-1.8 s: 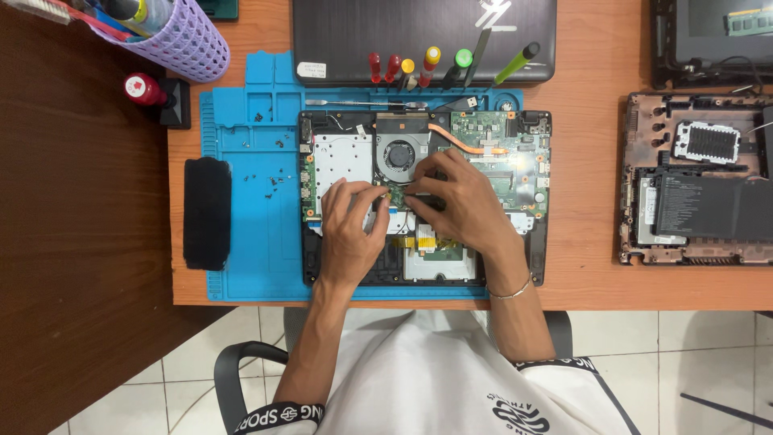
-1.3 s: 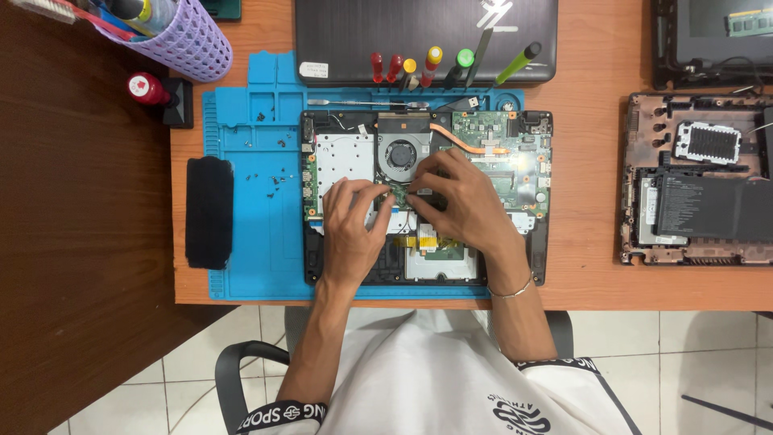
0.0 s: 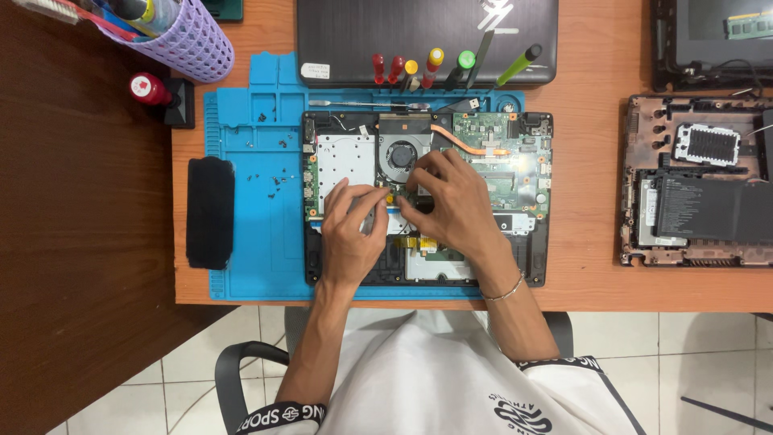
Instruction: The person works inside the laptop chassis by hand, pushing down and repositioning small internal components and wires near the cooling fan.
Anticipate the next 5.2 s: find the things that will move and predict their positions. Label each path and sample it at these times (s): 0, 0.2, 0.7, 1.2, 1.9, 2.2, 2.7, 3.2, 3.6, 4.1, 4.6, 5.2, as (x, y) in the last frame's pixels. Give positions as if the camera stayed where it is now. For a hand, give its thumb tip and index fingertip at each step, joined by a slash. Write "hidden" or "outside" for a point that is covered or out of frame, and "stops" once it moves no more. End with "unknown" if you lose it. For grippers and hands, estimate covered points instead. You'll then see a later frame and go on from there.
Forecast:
right hand: (401, 202)/(416, 190) (402, 205)/(415, 191) (427, 204)/(419, 193) (426, 205)/(414, 197) (428, 207)/(410, 198) (409, 200)/(409, 190) (401, 202)/(400, 185) (400, 203)/(395, 184) (402, 205)/(394, 189) (408, 199)/(395, 189) (403, 199)/(396, 188) (405, 197)/(402, 188)

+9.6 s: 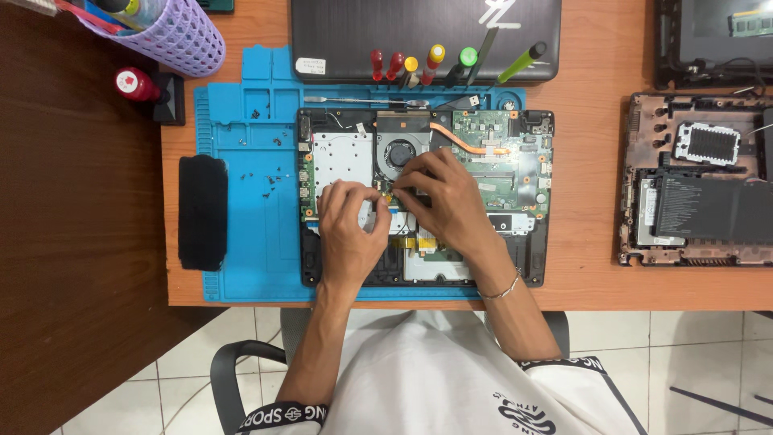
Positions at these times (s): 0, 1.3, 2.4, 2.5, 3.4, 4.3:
thin black and white wires: (394, 190) (411, 190) stops
small piece of yellow tape: (388, 199) (387, 198) (388, 198) (388, 198) (389, 198) (405, 200)
left hand: (381, 203)/(375, 200) (380, 202)/(376, 200) (394, 207)/(380, 197) (397, 209)/(382, 196) (376, 201)/(369, 199) (397, 201)/(380, 194)
right hand: (399, 195)/(401, 185) (425, 202)/(425, 191) (416, 215)/(410, 201) stops

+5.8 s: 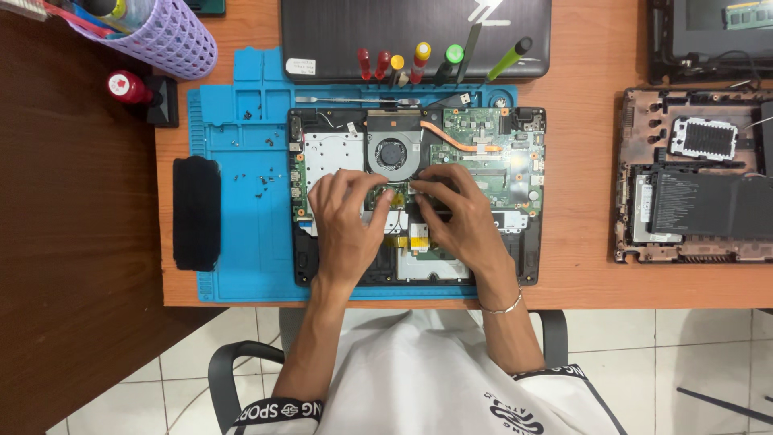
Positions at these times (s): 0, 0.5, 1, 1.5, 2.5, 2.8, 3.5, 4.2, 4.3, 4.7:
left hand: (392, 194)/(383, 181) (387, 193)/(383, 185) (390, 188)/(379, 169) (390, 186)/(380, 172) (380, 176)/(376, 174) (387, 191)/(377, 172) (392, 187)/(381, 168) (376, 186)/(375, 177) (384, 191)/(378, 180) (390, 198)/(386, 188)

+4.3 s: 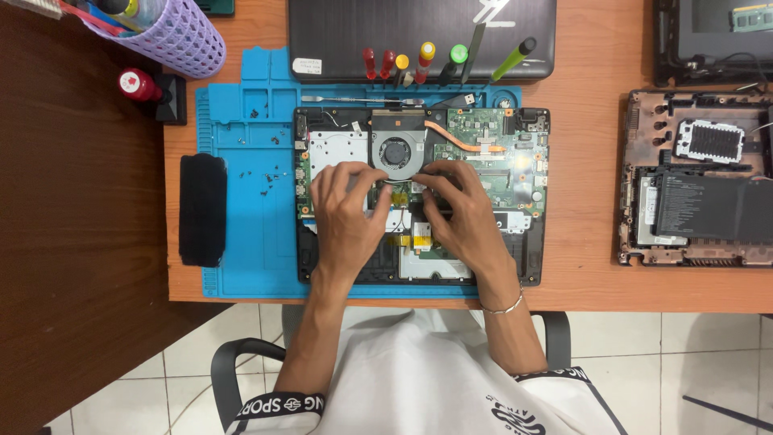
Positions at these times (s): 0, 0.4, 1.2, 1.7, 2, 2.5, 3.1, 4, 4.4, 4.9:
left hand: (387, 189)/(382, 178) (394, 196)/(390, 186) (398, 195)/(388, 184) (394, 204)/(390, 185) (396, 202)/(390, 186) (396, 203)/(392, 186) (394, 209)/(393, 185) (391, 201)/(385, 184) (391, 193)/(387, 187) (389, 195)/(387, 186)
right hand: (426, 196)/(417, 179) (426, 196)/(417, 180) (426, 198)/(418, 180) (426, 198)/(418, 180) (425, 198)/(418, 180) (422, 200)/(411, 183) (419, 205)/(406, 186) (421, 208)/(403, 188) (421, 211)/(401, 188) (427, 200)/(416, 187)

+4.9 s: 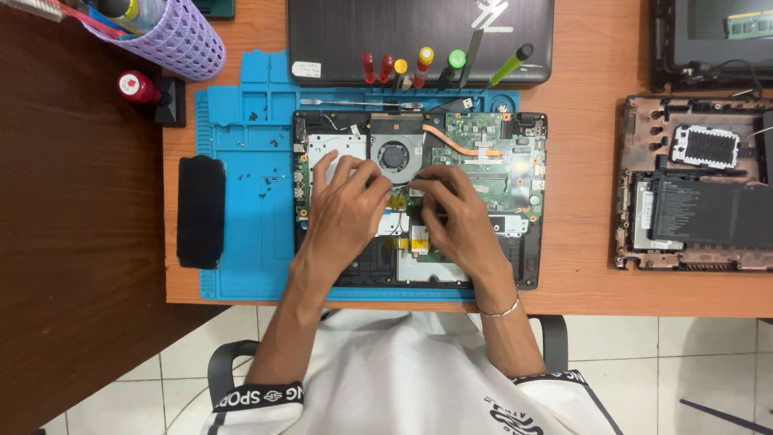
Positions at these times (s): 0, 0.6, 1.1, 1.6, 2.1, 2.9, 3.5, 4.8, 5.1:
metal tweezers: (471, 59) (471, 59) (471, 59) (471, 59) (471, 59) (471, 59) hidden (376, 132) (366, 137)
thin black and white wires: (403, 184) (411, 182) (418, 180) (417, 180) (419, 180) (433, 170) stops
left hand: (389, 196)/(386, 187) (388, 192)/(393, 188) (391, 196)/(400, 184) (387, 197)/(398, 184) (398, 191)/(395, 185) (453, 105)/(451, 88) (527, 37)/(527, 24) (371, 96)/(368, 95) (352, 107)/(346, 102)
right hand: (426, 200)/(415, 187) (436, 195)/(426, 180) (440, 194)/(431, 181) (439, 195)/(430, 181) (444, 187)/(439, 170) (510, 122)/(519, 104) (538, 108)/(545, 86) (478, 158)/(481, 139) (451, 170)/(446, 157)

